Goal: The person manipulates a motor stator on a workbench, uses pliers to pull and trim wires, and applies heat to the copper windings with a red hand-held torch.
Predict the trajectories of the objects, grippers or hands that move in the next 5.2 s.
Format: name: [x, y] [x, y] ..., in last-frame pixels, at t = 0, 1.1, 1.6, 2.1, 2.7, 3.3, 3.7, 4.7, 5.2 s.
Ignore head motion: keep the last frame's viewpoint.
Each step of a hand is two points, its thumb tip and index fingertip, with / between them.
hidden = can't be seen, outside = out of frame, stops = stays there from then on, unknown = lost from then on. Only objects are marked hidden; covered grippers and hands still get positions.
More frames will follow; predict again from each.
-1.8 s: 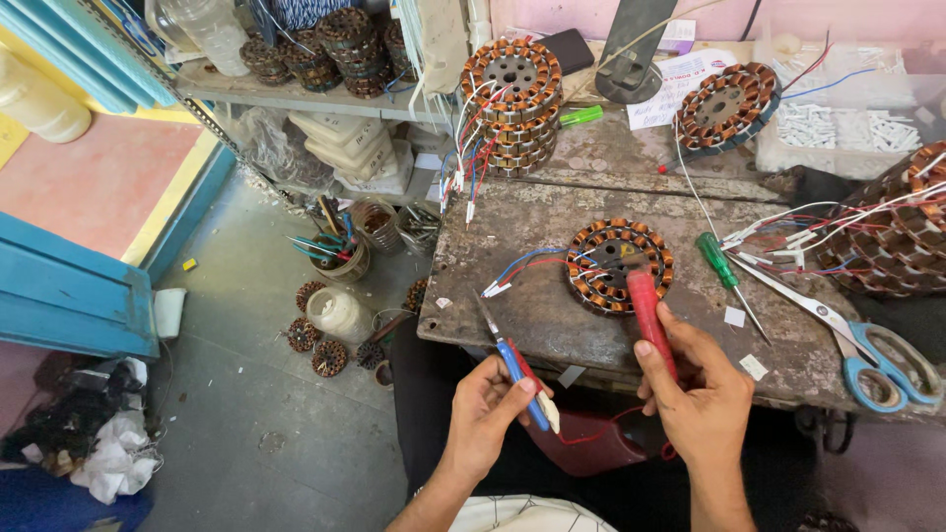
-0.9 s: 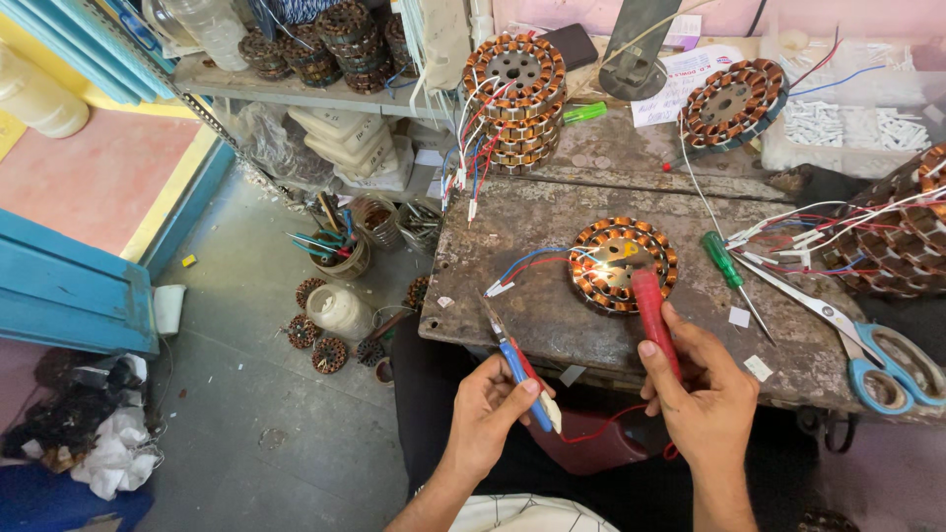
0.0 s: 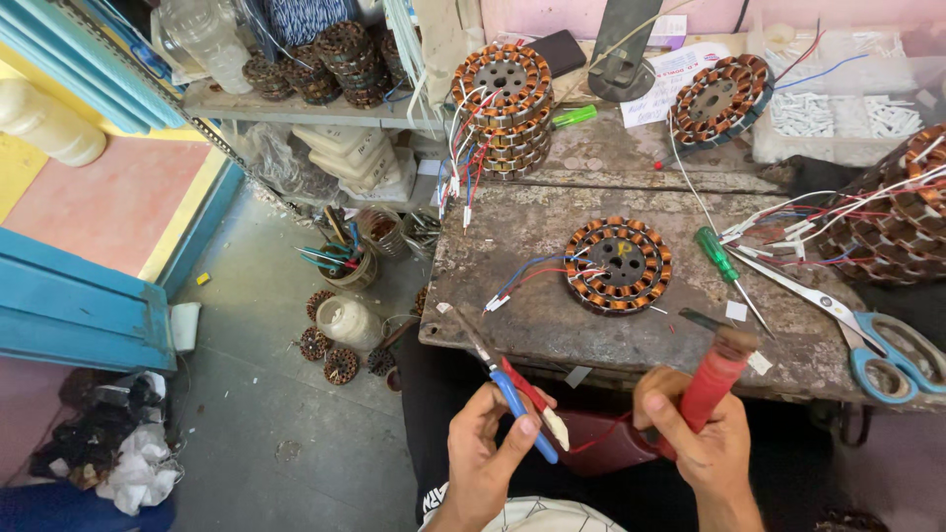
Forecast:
copper-wound motor stator: [618, 265] [618, 265] [615, 267] [621, 263] [504, 35] [495, 64] [496, 62] [498, 62] [481, 74]
blue and red handled pliers: [506, 384] [743, 313] [745, 313] [735, 308] [731, 311] [734, 305] [740, 310] [735, 307] [737, 332]
red hand-held torch: [707, 387] [808, 334] [809, 337] [799, 332] [793, 333] [796, 327] [806, 332] stops
left hand: [532, 418]/[536, 402] [682, 333]/[646, 254] [635, 345]/[637, 186] [642, 332]/[664, 177] [549, 93]/outside [538, 107]/outside [540, 111]/outside [535, 116]/outside outside
right hand: [650, 398]/[653, 418] [761, 337]/[746, 328] [762, 338]/[737, 335] [754, 337]/[730, 333] [747, 335]/[720, 332] [750, 329]/[722, 323] [756, 332]/[728, 329] [752, 330]/[725, 320] [757, 335]/[726, 329]

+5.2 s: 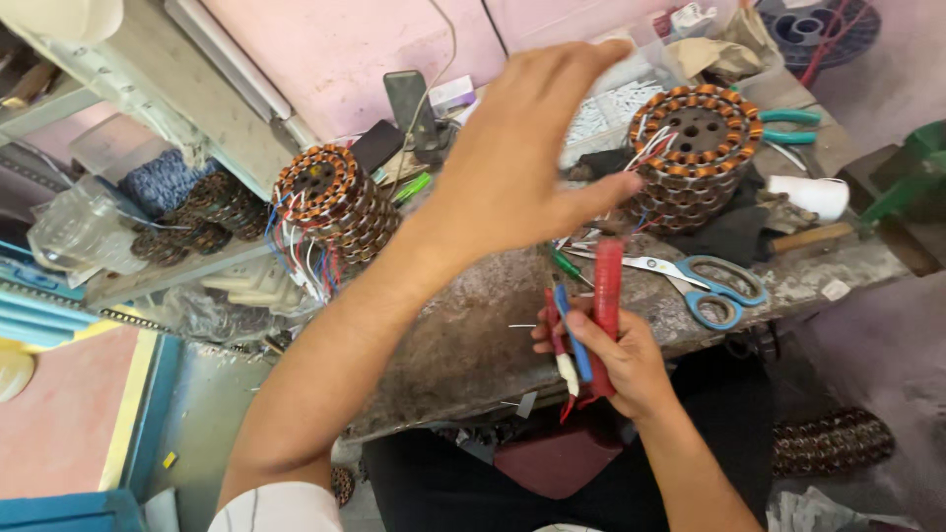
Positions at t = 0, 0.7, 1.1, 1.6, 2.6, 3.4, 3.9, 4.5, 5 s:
copper-wound motor stator: [695, 130] [719, 119] [530, 156] [470, 301] [431, 317] [431, 317] [431, 317] [431, 318] [453, 316]
blue and red handled pliers: [563, 321] [565, 319] [559, 310] [557, 313] [411, 457] [356, 463] [358, 453] [353, 445] [361, 439]
red hand-held torch: [606, 303] [606, 305] [607, 305] [602, 303] [466, 417] [362, 383] [376, 379] [424, 349] [452, 324]
left hand: [614, 192]/[608, 55] [731, 171]/outside [534, 238]/[511, 57] [475, 353]/[457, 226] [425, 479]/[427, 465] [383, 486]/[380, 472] [381, 472]/[380, 464] [377, 463]/[377, 457] [386, 449]/[385, 447]
right hand: [575, 318]/[557, 321] [580, 316]/[564, 329] [583, 315]/[561, 328] [578, 315]/[560, 327] [449, 453]/[446, 444] [345, 416]/[349, 405] [358, 411]/[360, 404] [407, 383]/[418, 354] [454, 347]/[459, 312]

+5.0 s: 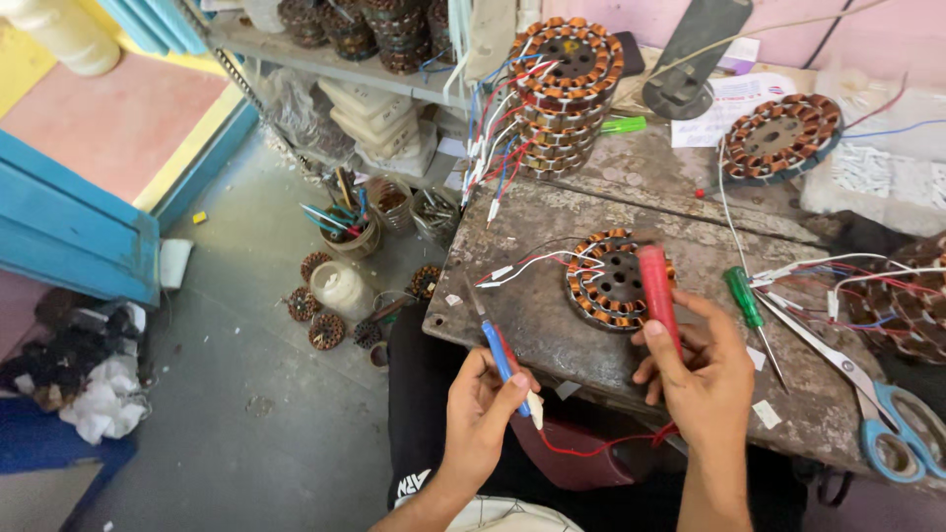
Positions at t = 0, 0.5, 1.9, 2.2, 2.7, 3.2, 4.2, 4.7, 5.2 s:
red hand-held torch: [659, 301] [656, 302] [661, 301] [660, 301] [658, 300] [684, 297] [659, 299] stops
right hand: [651, 326]/[671, 294] [650, 321]/[666, 294] [655, 321]/[665, 301] [654, 321]/[665, 299] [652, 320]/[662, 298] [674, 325]/[686, 298] [653, 321]/[662, 300] stops

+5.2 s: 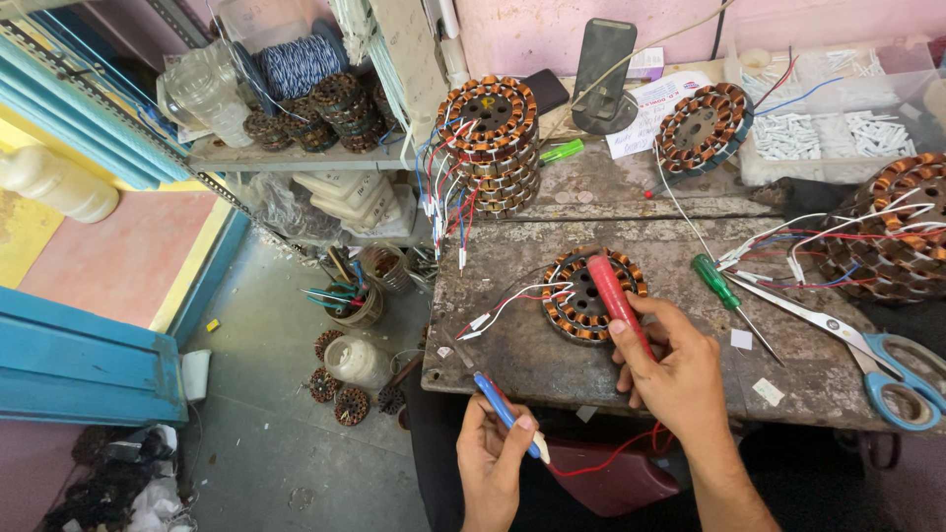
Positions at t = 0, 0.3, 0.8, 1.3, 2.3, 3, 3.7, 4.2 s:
red hand-held torch: [616, 303] [617, 302] [621, 302] [634, 321] [632, 329] stops
right hand: [616, 325]/[621, 301] [616, 323]/[622, 300] [620, 325]/[626, 300] [637, 351]/[644, 322] [629, 358]/[642, 327] stops

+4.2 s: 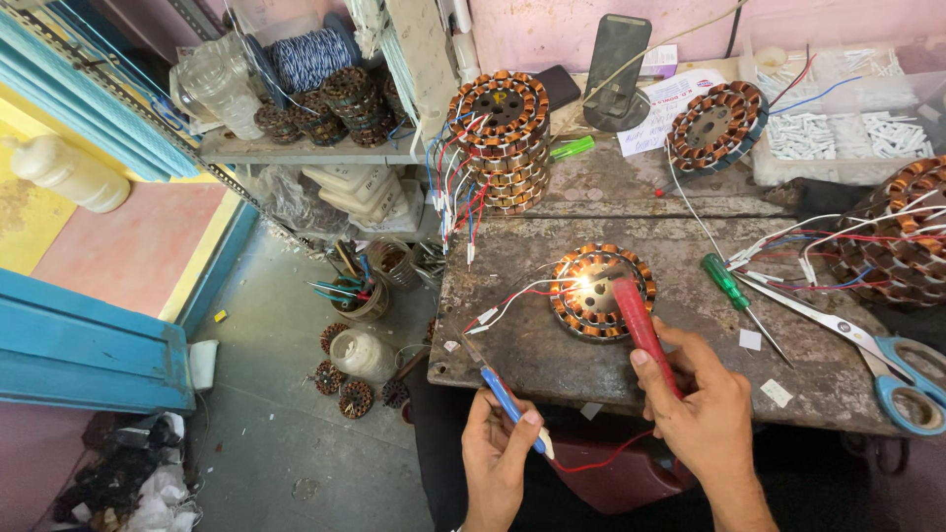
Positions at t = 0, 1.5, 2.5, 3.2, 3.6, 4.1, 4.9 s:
red hand-held torch: [639, 327] [645, 336] [642, 337] [653, 332] [643, 338] [641, 337] [659, 331]
right hand: [637, 355]/[651, 327] [641, 370]/[655, 337] [639, 368]/[653, 339] [649, 366]/[663, 332] [641, 368]/[654, 337] [640, 368]/[654, 338] [655, 364]/[671, 331]

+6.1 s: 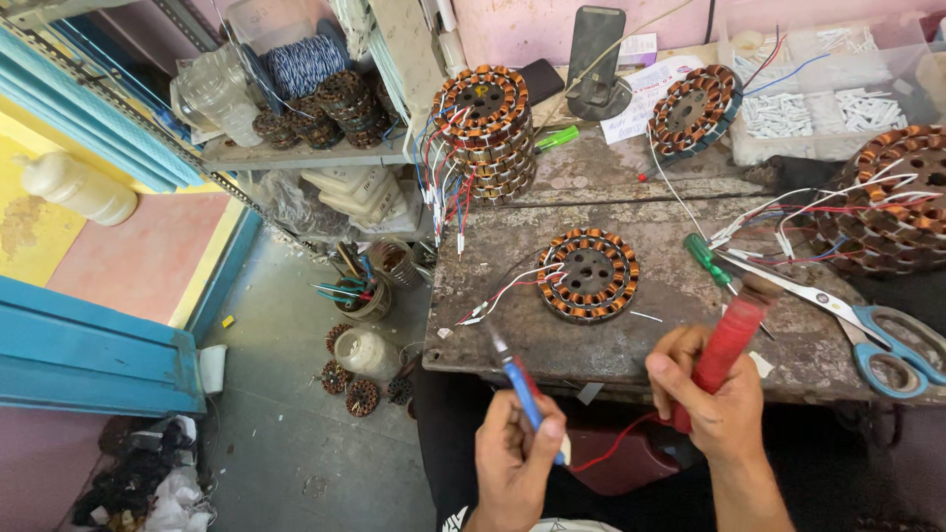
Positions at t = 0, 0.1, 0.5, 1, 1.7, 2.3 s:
copper-wound motor stator: [587, 275] [587, 275] [587, 275] [587, 275] [556, 171] [478, 80]
blue and red handled pliers: [519, 381] [565, 374] [667, 324] [684, 323] [671, 312] [661, 308]
red hand-held torch: [721, 352] [700, 351] [730, 347] [764, 341] [741, 329] [725, 325]
left hand: [555, 418]/[548, 410] [596, 408]/[583, 396] [692, 391]/[660, 382] [609, 343]/[587, 192] [582, 235]/[553, 55] [508, 109]/outside
right hand: [656, 360]/[684, 379] [640, 369]/[664, 386] [684, 351]/[662, 357] [703, 337]/[676, 332] [686, 326]/[663, 323] [671, 320]/[649, 317]

